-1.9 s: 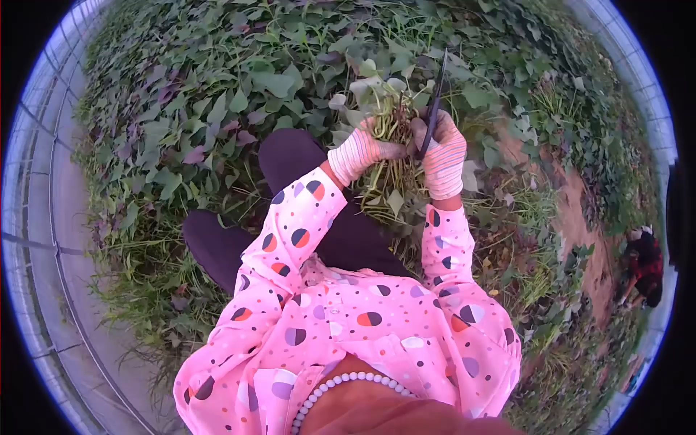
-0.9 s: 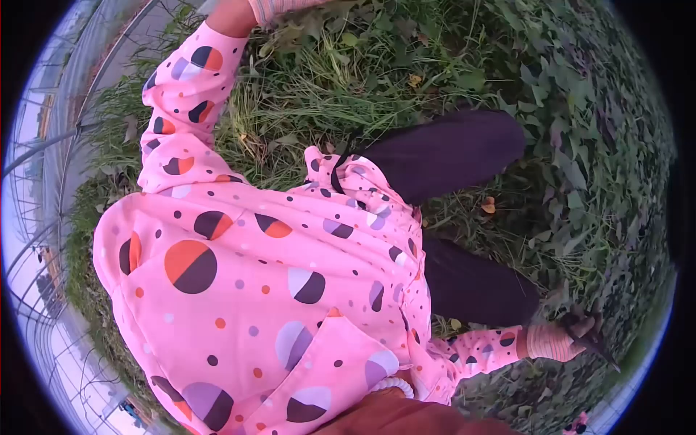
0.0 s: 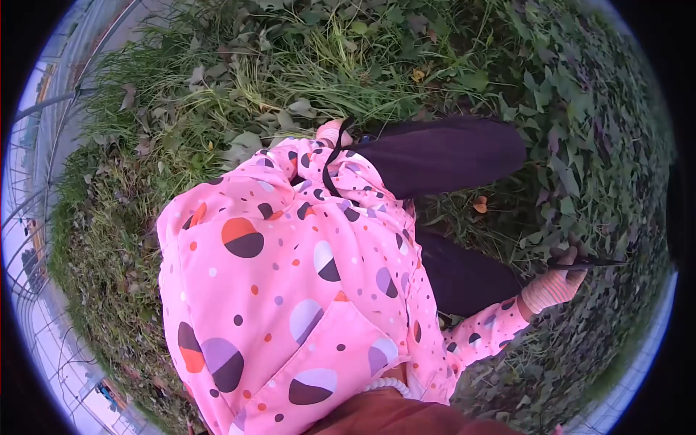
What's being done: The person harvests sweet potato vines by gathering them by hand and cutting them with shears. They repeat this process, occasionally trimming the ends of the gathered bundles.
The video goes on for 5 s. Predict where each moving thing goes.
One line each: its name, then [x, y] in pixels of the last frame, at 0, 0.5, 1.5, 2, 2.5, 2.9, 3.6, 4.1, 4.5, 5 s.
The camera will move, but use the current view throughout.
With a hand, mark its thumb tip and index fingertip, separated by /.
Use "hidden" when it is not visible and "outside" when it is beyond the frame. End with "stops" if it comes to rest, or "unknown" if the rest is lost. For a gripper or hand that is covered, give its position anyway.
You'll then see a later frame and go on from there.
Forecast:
black metal shears: [584, 263] [578, 302] [500, 240] [472, 220] [462, 208] [460, 209] [464, 210] [465, 211] [459, 208] [448, 219]
bundle of sweet potato vines: hidden hidden hidden hidden [511, 180] [506, 187] [510, 193] [518, 202] [517, 206] [503, 211]
left hand: [345, 135]/[338, 127] [380, 107]/[377, 100] [492, 204]/[496, 209] [468, 157]/[484, 159] [498, 198]/[498, 197] [486, 208]/[485, 199] [495, 205]/[492, 199] [504, 209]/[500, 207] [497, 213]/[495, 206] [479, 207]/[480, 207]
right hand: [575, 248]/[579, 242] [582, 289]/[584, 282] [498, 333]/[496, 327] [478, 212]/[462, 220] [465, 204]/[455, 210] [465, 207]/[459, 210] [463, 216]/[464, 207] [469, 208]/[460, 207] [454, 209]/[459, 199] [447, 219]/[442, 224]

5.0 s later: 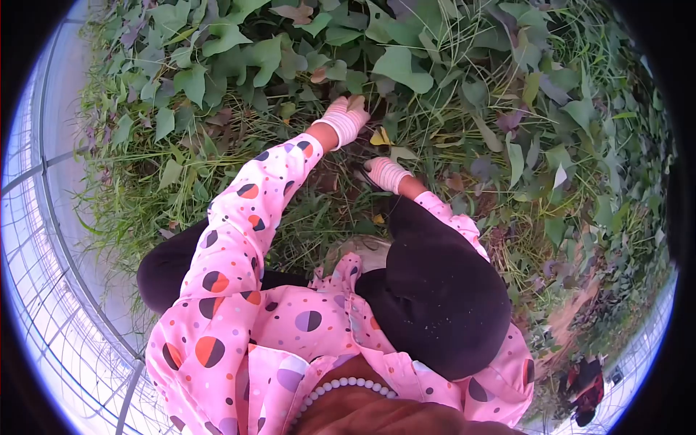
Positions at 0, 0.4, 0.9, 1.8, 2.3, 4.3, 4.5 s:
black metal shears: [363, 167] [381, 161] [367, 146] [350, 130] [381, 53] hidden [386, 164]
bundle of sweet potato vines: [364, 76] [252, 93] [231, 201] [271, 192] [299, 151] hidden [259, 105]
left hand: [354, 119]/[356, 114] [160, 136]/[158, 129] [184, 232]/[178, 223] [277, 250]/[276, 132] [311, 150]/[303, 105] unknown
right hand: [360, 174]/[370, 172] [376, 172]/[382, 170] [336, 198]/[306, 145] [239, 146]/[245, 84] [298, 70]/[309, 49] unknown

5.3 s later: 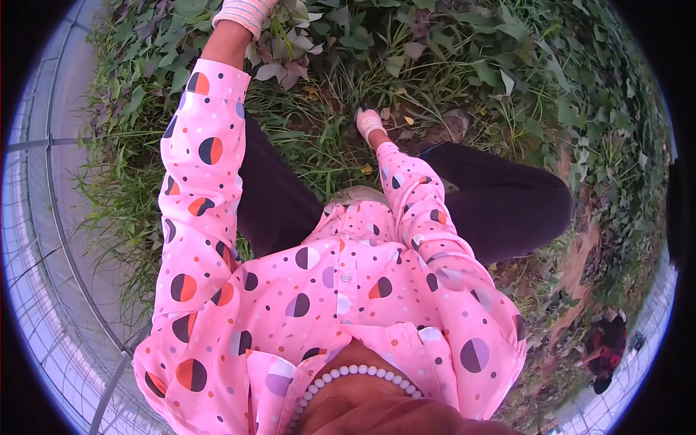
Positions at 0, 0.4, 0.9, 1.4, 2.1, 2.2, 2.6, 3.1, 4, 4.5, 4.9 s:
black metal shears: [358, 112] [363, 126] [376, 107] [372, 126] [378, 121] [378, 123] [387, 107] [383, 107] [370, 66] [401, 58] [386, 90]
bundle of sweet potato vines: [283, 35] [289, 40] [305, 46] [301, 80] [305, 85] [302, 83] [266, 39] [261, 31] [285, 10] [277, 23] [255, 33]
left hand: outside outside [348, 7]/outside [348, 83]/[349, 73] [350, 101]/[352, 95] [346, 99]/[347, 93] outside outside outside outside [250, 6]/outside
right hand: [357, 107]/[363, 116] [361, 128]/[366, 136] [370, 106]/[368, 111] [365, 124]/[368, 130] [370, 115]/[371, 129] [373, 117]/[377, 126] [391, 94]/[377, 105] [377, 105]/[380, 108] [364, 72]/[371, 68] [391, 60]/[395, 59] [379, 93]/[386, 93]

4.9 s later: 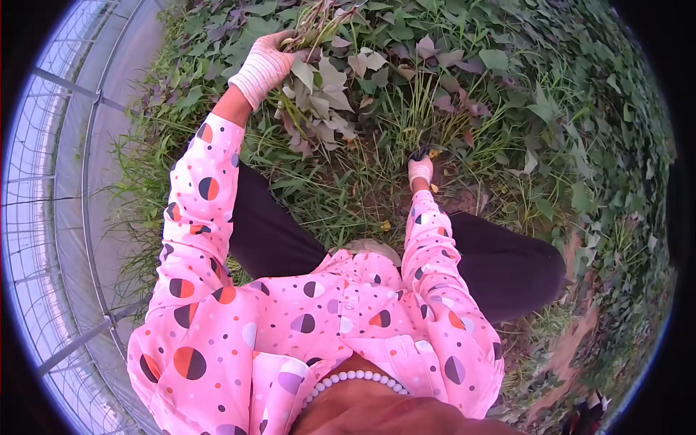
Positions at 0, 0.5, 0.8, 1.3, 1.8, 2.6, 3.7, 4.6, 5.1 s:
black metal shears: [420, 154] [435, 109] [499, 97] [460, 76] [460, 81] [430, 89] [426, 166] [438, 139] [436, 136]
bundle of sweet potato vines: [315, 82] [325, 82] [335, 91] [365, 102] [373, 121] [369, 118] [267, 48] [318, 57] [350, 74]
left hand: [317, 56]/[306, 36] [329, 54]/[329, 41] [344, 62]/[339, 44] [369, 112]/[375, 85] [371, 125]/[376, 89] [372, 123]/[372, 106] [239, 2]/outside [314, 34]/[307, 24] [360, 84]/[360, 67]
right hand: [413, 156]/[419, 157] [424, 108]/[430, 106] [457, 85]/[458, 85] [415, 79]/[430, 84] [422, 91]/[425, 94] [411, 86]/[393, 90] [430, 164]/[438, 173] [436, 139]/[441, 141] [431, 133]/[437, 142]

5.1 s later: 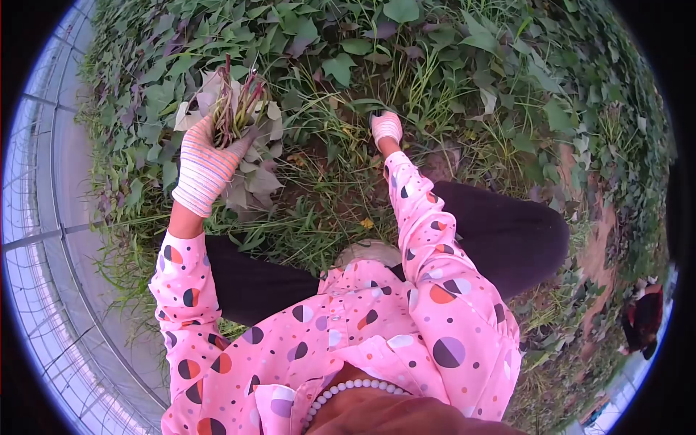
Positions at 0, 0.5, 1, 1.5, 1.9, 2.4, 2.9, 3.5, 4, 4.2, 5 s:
black metal shears: [378, 112] [380, 108] [301, 84] [363, 73] [490, 137] [475, 147] [463, 155] [447, 156] [459, 164] [497, 163] [500, 156]
bundle of sweet potato vines: [239, 125] [241, 125] [258, 103] [275, 117] [278, 159] [376, 126] [337, 128] [372, 140] [365, 142] [364, 137] [358, 145]
left hand: [254, 130]/[246, 110] [259, 132]/[250, 113] [258, 122]/[252, 95] [277, 92]/[269, 66] [295, 148]/[298, 123] [407, 145]/[409, 136] [375, 146]/[373, 128] [416, 153]/[416, 142] [407, 160]/[403, 149] [391, 158]/[384, 145] [393, 166]/[397, 154]
right hand: [372, 112]/[383, 118] [378, 112]/[389, 116] [294, 112]/[297, 124] [341, 77]/[340, 93] [490, 134]/[500, 137] [418, 147]/[422, 146] [461, 156]/[456, 165] [447, 148]/[439, 164] [455, 159]/[454, 168] [498, 153]/[490, 158] [496, 153]/[490, 155]

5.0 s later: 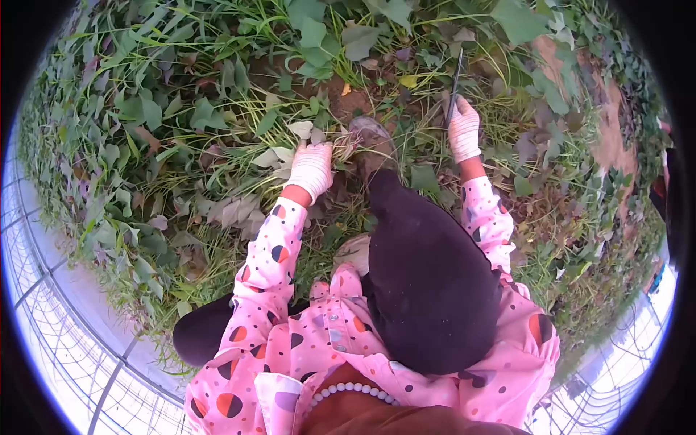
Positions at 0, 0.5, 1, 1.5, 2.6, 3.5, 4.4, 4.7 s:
black metal shears: [454, 96] [366, 111] [426, 95] [424, 93] [425, 95] [437, 103] [442, 73] [429, 66]
bundle of sweet potato vines: [281, 169] [283, 175] [278, 67] [344, 41] [326, 62] [169, 137] [293, 109] [291, 112]
left hand: [329, 167]/[327, 151] [296, 194]/[288, 174] [289, 87]/[282, 42] [400, 46]/[406, 40] [391, 66]/[391, 62] [107, 182]/[112, 170] [342, 138]/[342, 120] [347, 140]/[347, 118]
right hand: [446, 95]/[439, 99] [372, 124]/[384, 125] [434, 88]/[410, 99] [424, 91]/[406, 94] [426, 82]/[413, 92] [427, 106]/[423, 113] [434, 70]/[437, 82] [421, 68]/[415, 84]

